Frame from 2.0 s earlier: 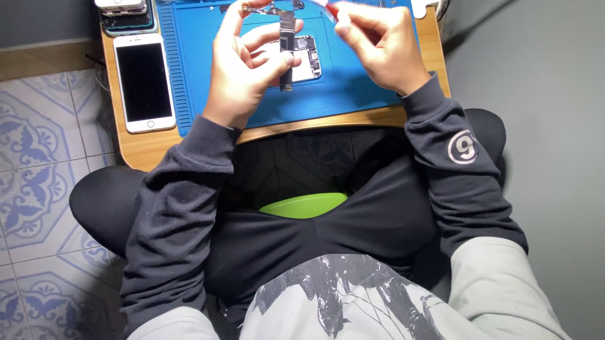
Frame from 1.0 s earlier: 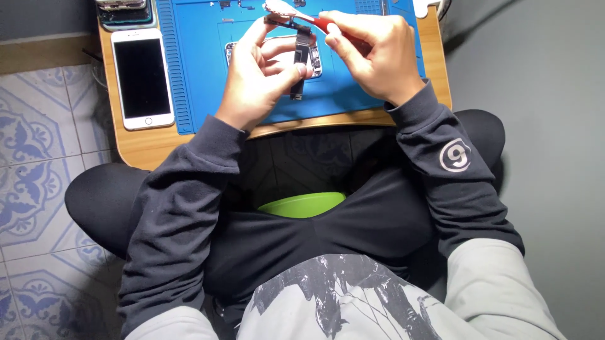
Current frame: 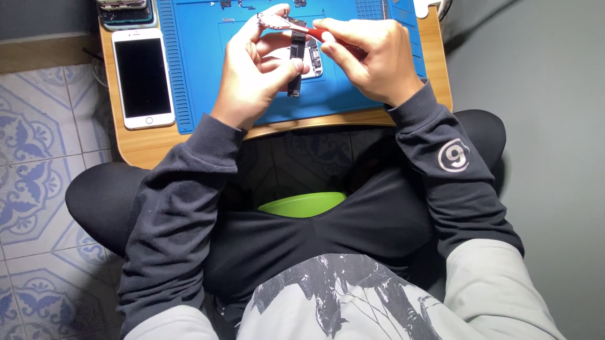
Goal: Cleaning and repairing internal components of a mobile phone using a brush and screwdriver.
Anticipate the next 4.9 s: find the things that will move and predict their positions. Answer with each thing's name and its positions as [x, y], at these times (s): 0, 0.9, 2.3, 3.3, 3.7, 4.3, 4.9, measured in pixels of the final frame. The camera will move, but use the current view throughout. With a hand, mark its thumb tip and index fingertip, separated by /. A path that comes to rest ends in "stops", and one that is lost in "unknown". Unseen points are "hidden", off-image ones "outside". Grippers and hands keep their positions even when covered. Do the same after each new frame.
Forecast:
phone logic board: [297, 53] [293, 50] [287, 38] [280, 41] stops
red and white toothbrush: [321, 35] [321, 37] [328, 9] [323, 31] [319, 38] [324, 33] [322, 44]
left hand: [298, 66]/[284, 11] [295, 63]/[278, 4] [286, 54]/outside [281, 54]/outside [280, 54]/outside [280, 53]/outside [277, 57]/[256, 2]
right hand: [323, 42]/[318, 22] [323, 45]/[318, 24] [331, 20]/outside [323, 41]/[319, 24] [321, 45]/[316, 31] [326, 40]/[321, 25] [323, 52]/[318, 40]

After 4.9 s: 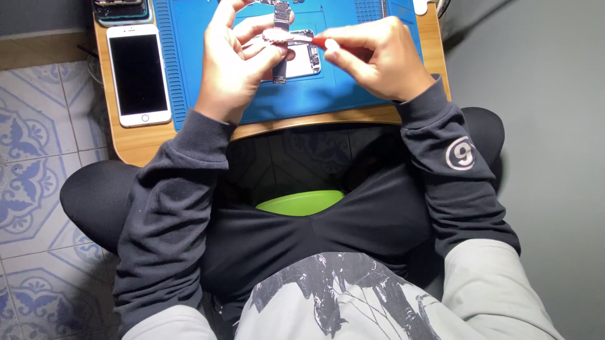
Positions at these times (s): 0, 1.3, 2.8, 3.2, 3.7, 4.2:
phone logic board: [281, 38] [280, 33] [283, 34] [247, 26] [246, 17] [243, 6]
red and white toothbrush: [323, 42] [326, 27] [331, 16] [323, 49] [311, 53] [319, 36]
left hand: [278, 54]/outside [279, 47]/outside [278, 46]/outside [245, 15]/outside outside outside
right hand: [325, 49]/[319, 37] [329, 37]/[324, 22] [337, 24]/[333, 5] [334, 54]/[323, 40] [319, 59]/[310, 44] [329, 44]/[320, 31]

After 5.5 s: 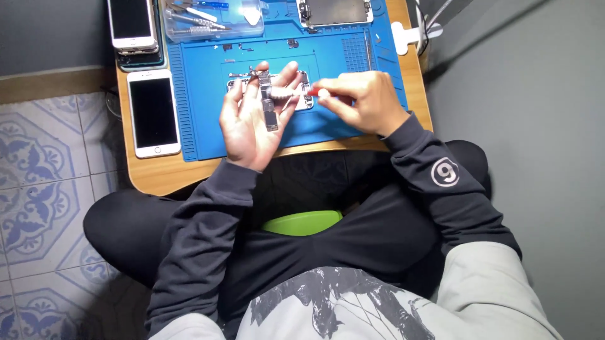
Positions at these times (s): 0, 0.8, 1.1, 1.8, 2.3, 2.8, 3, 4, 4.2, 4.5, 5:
red and white toothbrush: [316, 92] [307, 95] [311, 94] [314, 72] [315, 72] [315, 70] [315, 83] [313, 81] [314, 94] [311, 96] [312, 77]
left hand: [239, 82]/[264, 64] [231, 78]/[265, 61] [231, 77]/[272, 56] [235, 79]/[274, 54] [248, 80]/[282, 59] [244, 79]/[281, 60] [240, 77]/[277, 58] stops
right hand: [321, 95]/[316, 89] [312, 99]/[308, 92] [316, 100]/[310, 91] [318, 77]/[316, 67] [319, 77]/[316, 68] [321, 78]/[317, 72] [318, 89]/[314, 78] [317, 86]/[312, 78] [320, 100]/[313, 89] [316, 102]/[310, 90] [316, 82]/[312, 74]

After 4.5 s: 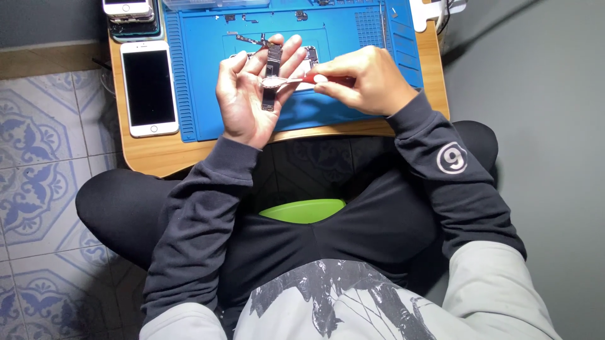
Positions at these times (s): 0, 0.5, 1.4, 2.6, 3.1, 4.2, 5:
red and white toothbrush: [314, 78] [315, 58] [314, 73] [318, 61] [316, 63] [318, 56] [317, 63]
left hand: [241, 57]/[278, 36] [241, 57]/[276, 35] [231, 52]/[267, 28] [241, 56]/[272, 33] stops
right hand: [319, 85]/[314, 72] [320, 63]/[316, 55] [320, 80]/[313, 69] [323, 66]/[317, 59] [319, 69]/[318, 72] [322, 64]/[318, 60] [319, 71]/[315, 61]

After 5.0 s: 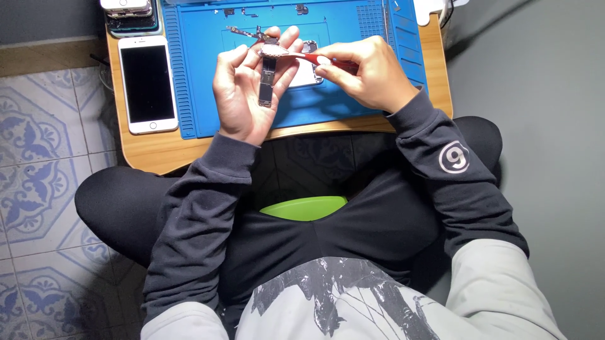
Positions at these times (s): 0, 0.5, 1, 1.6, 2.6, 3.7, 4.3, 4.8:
phone logic board: [268, 69] [270, 69] [268, 68] [267, 67] [271, 69] [272, 72] [270, 69] [255, 60]
red and white toothbrush: [316, 59] [320, 51] [315, 72] [317, 56] [316, 69] [318, 59] [316, 68] [303, 78]
left hand: [240, 54]/[272, 29] [240, 53]/[273, 28] [241, 53]/[273, 29] [238, 52]/[271, 25] [243, 53]/[276, 29] [243, 53]/[278, 33] [241, 53]/[274, 29] [208, 43]/[253, 17]
right hand: [318, 67]/[314, 56] [323, 57]/[319, 47] [320, 81]/[314, 69] [322, 66]/[315, 53] [321, 77]/[316, 70] [322, 66]/[317, 59] [321, 71]/[313, 60] [306, 86]/[300, 79]

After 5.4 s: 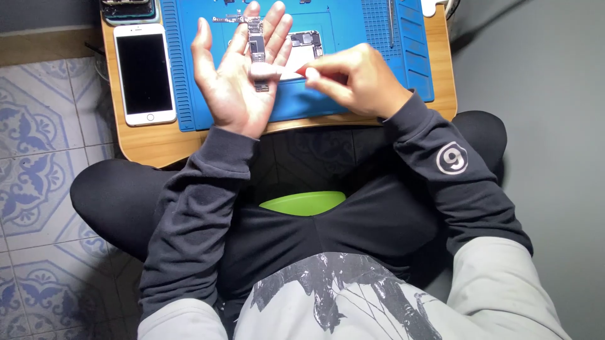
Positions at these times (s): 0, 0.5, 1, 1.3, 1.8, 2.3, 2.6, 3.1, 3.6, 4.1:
phone logic board: [257, 50] [268, 54] [273, 60] [279, 63] [281, 61] [277, 60] [273, 60] [268, 63] [274, 60] [260, 54]
red and white toothbrush: [306, 70] [314, 49] [318, 41] [320, 41] [338, 14] [329, 37] [325, 36] [346, 11] [323, 36] [343, 12]
left hand: [197, 33]/[255, 3] [212, 35]/[268, 10] [221, 36]/[276, 16] [236, 37]/[287, 18] [242, 35]/[285, 18] [234, 36]/[279, 13] [228, 37]/[277, 11] [248, 46]/[265, 21] [277, 50]/[268, 23] [260, 41]/[247, 14]
right hand: [310, 81]/[304, 70] [317, 62]/[312, 53] [321, 50]/[316, 39] [323, 51]/[318, 37] [336, 25]/[337, 4] [331, 44]/[329, 33] [327, 43]/[324, 33] [344, 20]/outside [325, 43]/[326, 28] [343, 23]/[346, 1]

